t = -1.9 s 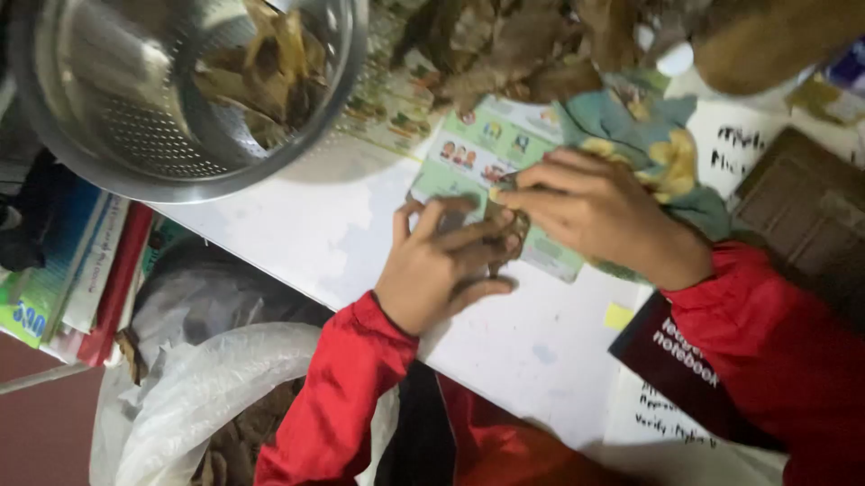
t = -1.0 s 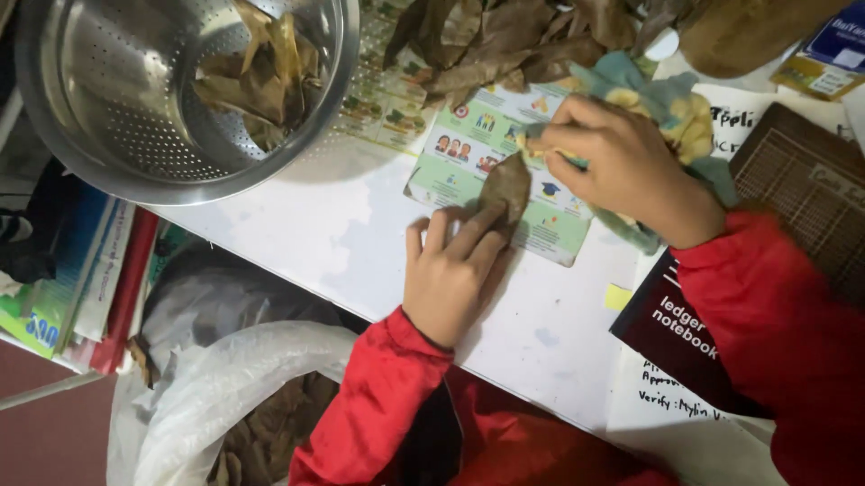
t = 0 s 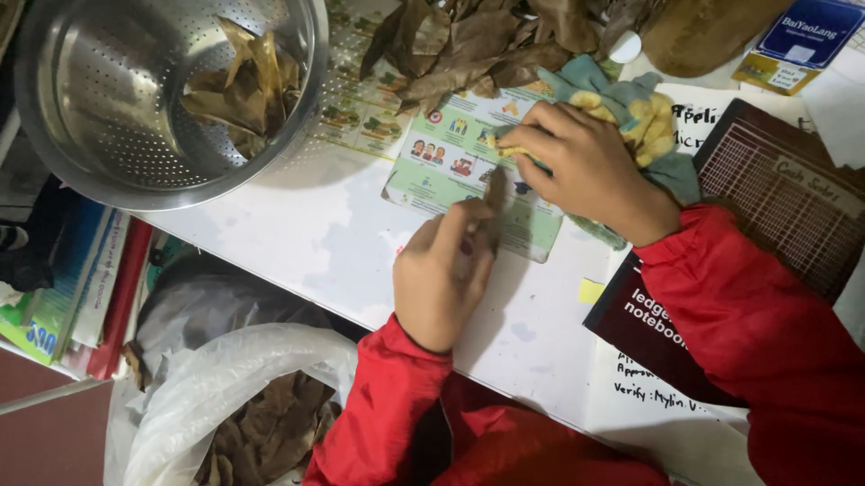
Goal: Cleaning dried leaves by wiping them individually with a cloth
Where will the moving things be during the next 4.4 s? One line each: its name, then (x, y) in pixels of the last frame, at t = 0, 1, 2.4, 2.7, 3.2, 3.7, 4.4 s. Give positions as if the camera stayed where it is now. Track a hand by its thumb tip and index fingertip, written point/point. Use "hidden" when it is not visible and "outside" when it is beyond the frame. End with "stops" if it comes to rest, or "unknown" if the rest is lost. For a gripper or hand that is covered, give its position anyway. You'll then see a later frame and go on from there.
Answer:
teal cloth with yellow pattern: (632, 124) (597, 127) (596, 129) (608, 118) (598, 136) (603, 119) (585, 138)
narrow olive-brown dried leaf: (492, 200) (480, 199) (485, 175) (483, 183) (482, 174) (479, 182) (475, 179)
left hand: (485, 240)/(491, 218) (481, 247)/(482, 239) (467, 264)/(487, 231) (479, 259)/(483, 225) (480, 278)/(490, 246) (480, 279)/(487, 249) (484, 268)/(482, 235)
right hand: (520, 152)/(509, 147) (496, 206)/(476, 210) (497, 221)/(470, 228) (502, 148)/(480, 149) (506, 219)/(479, 239) (540, 182)/(498, 184) (530, 221)/(467, 217)

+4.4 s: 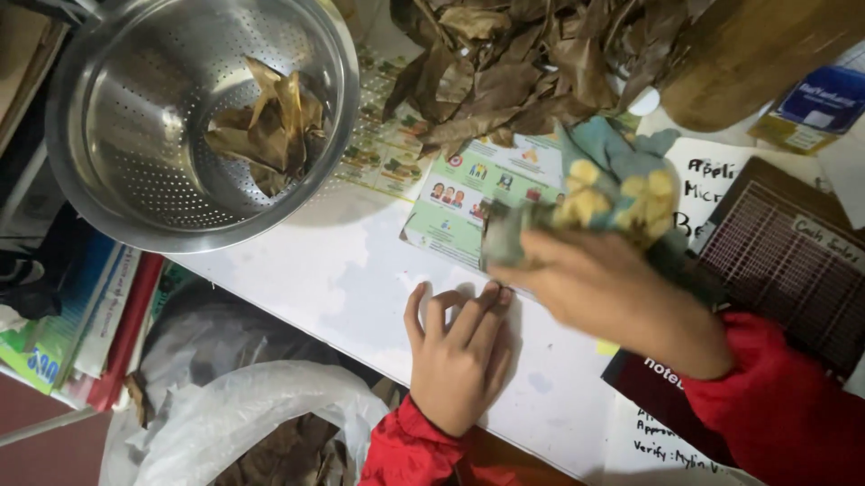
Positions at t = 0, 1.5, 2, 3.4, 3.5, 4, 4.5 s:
teal cloth with yellow pattern: (608, 196) (646, 181) (647, 179) (622, 187) stops
narrow olive-brown dried leaf: (500, 236) (397, 298) (312, 115) stops
oval brown dried leaf: hidden hidden hidden (466, 221) (463, 224) (474, 245) (495, 257)
left hand: (506, 325)/(504, 291) (404, 307)/(401, 296) (386, 117)/(397, 107) (507, 262)/(499, 255) (504, 261)/(493, 259) (519, 277)/(511, 286) (521, 307)/(521, 294)
right hand: (551, 275)/(488, 269) (555, 205)/(521, 179) (555, 208)/(526, 179) (511, 233)/(508, 241) (513, 237)/(509, 247) (510, 238)/(505, 231) (511, 236)/(511, 220)

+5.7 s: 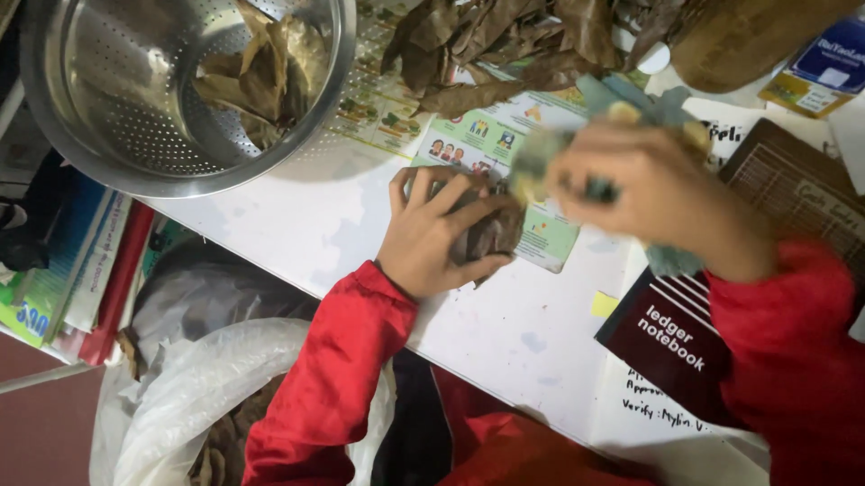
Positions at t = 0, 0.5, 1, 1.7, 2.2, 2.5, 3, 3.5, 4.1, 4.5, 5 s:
teal cloth with yellow pattern: (629, 132) (602, 164) (604, 160) (621, 161) (604, 167) (604, 167) (616, 158) (609, 155) (618, 161) (624, 138) (635, 145)
oval brown dried leaf: (495, 232) (480, 235) (490, 239) (499, 208) (500, 201) (503, 200) (497, 212) (495, 216) (503, 215) stops
left hand: (514, 263)/(510, 201) (517, 291)/(507, 186) (512, 282)/(472, 197) (506, 273)/(503, 191) (507, 277)/(502, 182) (509, 277)/(501, 181) (510, 281)/(502, 173) (506, 286)/(500, 178) (512, 288)/(507, 173) (509, 283)/(498, 163) (512, 286)/(510, 185)
right hand: (562, 184)/(558, 185) (514, 245)/(484, 248) (504, 227)/(494, 219) (515, 222)/(489, 221) (504, 256)/(505, 258) (491, 260)/(503, 265) (508, 219)/(515, 225) (509, 207)/(502, 212) (488, 208)/(531, 237) (553, 197)/(499, 188) (550, 213)/(509, 205)

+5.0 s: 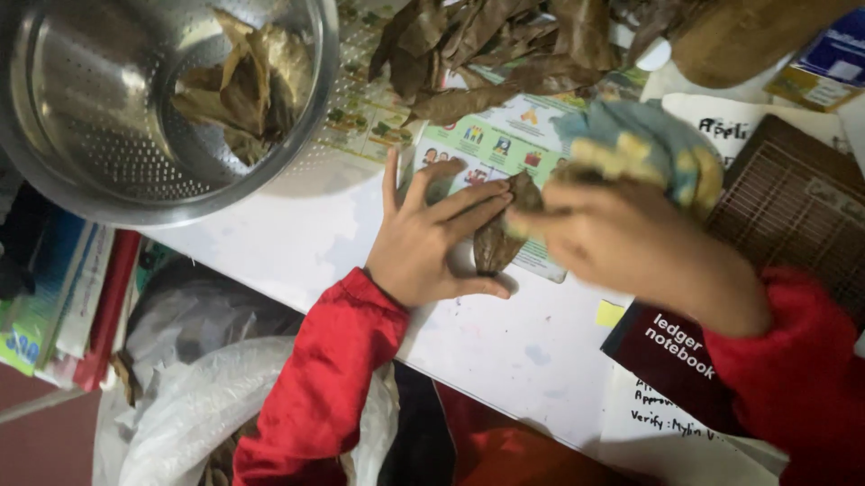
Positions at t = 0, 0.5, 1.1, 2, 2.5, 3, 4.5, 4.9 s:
teal cloth with yellow pattern: (638, 155) (607, 191) (632, 177) (658, 162) (668, 162) (677, 170) (628, 167) (640, 160)
oval brown dried leaf: (503, 227) (502, 221) (499, 225) (505, 225) (510, 235) (513, 215) (494, 192) (520, 226)
left hand: (513, 303)/(508, 197) (511, 304)/(511, 195) (511, 307)/(507, 192) (512, 293)/(508, 212) (510, 245)/(496, 236) (480, 236)/(471, 231) (506, 293)/(507, 254) (505, 294)/(511, 262)
right hand: (551, 225)/(507, 218) (521, 276)/(481, 264) (573, 241)/(519, 213) (563, 176)/(526, 133) (556, 143)/(540, 113) (573, 134)/(574, 126) (511, 227)/(523, 235) (518, 208)/(504, 204)

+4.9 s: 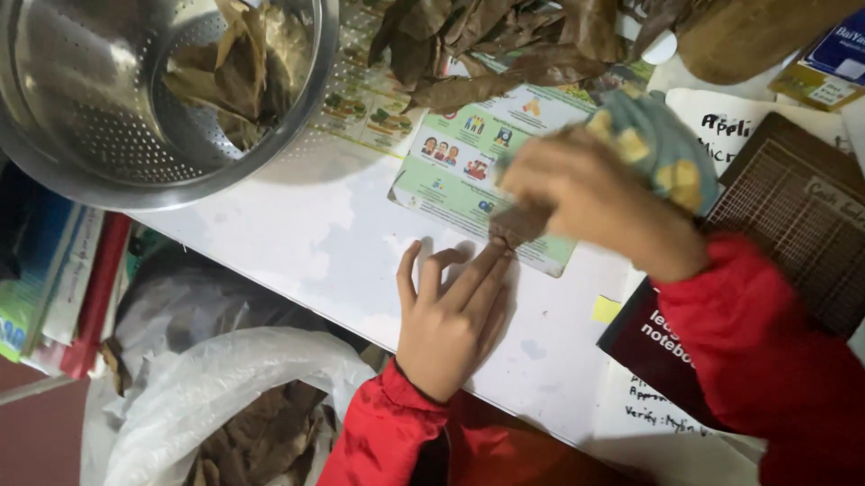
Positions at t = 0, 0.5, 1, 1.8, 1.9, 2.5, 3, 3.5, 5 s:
teal cloth with yellow pattern: (646, 151) (622, 160) (633, 151) (637, 153) (638, 148) (651, 149) (650, 151) (632, 159) (645, 152)
oval brown dried leaf: (522, 216) (508, 186) (500, 194) (512, 187) (509, 190) (519, 210) (516, 213) (510, 202) (531, 260)
left hand: (505, 286)/(511, 253) (502, 280)/(507, 251) (494, 286)/(507, 254) (511, 295)/(503, 287) (513, 296)/(506, 286) (513, 301)/(509, 294) (514, 304)/(509, 290) (517, 307)/(515, 281) (521, 259)/(497, 245)
right hand: (519, 199)/(506, 193) (502, 232)/(489, 227) (506, 200)/(502, 194) (513, 241)/(508, 247) (504, 218)/(492, 222) (512, 163)/(512, 171) (499, 204)/(506, 202) (510, 245)/(508, 250) (530, 248)/(532, 209)

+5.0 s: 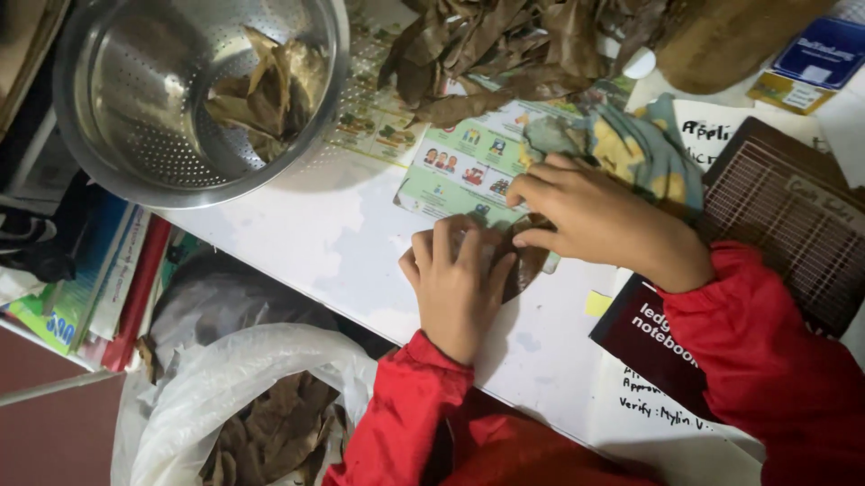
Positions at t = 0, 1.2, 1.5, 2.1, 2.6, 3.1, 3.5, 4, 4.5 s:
teal cloth with yellow pattern: (629, 155) (629, 155) (615, 155) (604, 166) (609, 159) (623, 143) (629, 144) (633, 144) (639, 141)
oval brown dried leaf: (522, 254) (514, 242) (515, 234) (502, 233) (505, 224) (508, 224) (508, 240) (217, 92) (254, 106)
left hand: (511, 252)/(490, 240) (487, 228)/(496, 222) (501, 241)/(495, 216) (511, 272)/(518, 249) (519, 289)/(510, 262) (501, 286)/(505, 264) (481, 299)/(480, 270) (236, 147)/(252, 127) (586, 23)/outside
right hand: (521, 245)/(521, 208) (514, 211)/(504, 188) (515, 165)/(547, 122) (501, 201)/(497, 204) (520, 179)/(523, 193) (513, 162)/(529, 177) (519, 158)/(523, 152) (518, 156)/(525, 152) (526, 162)/(520, 143)

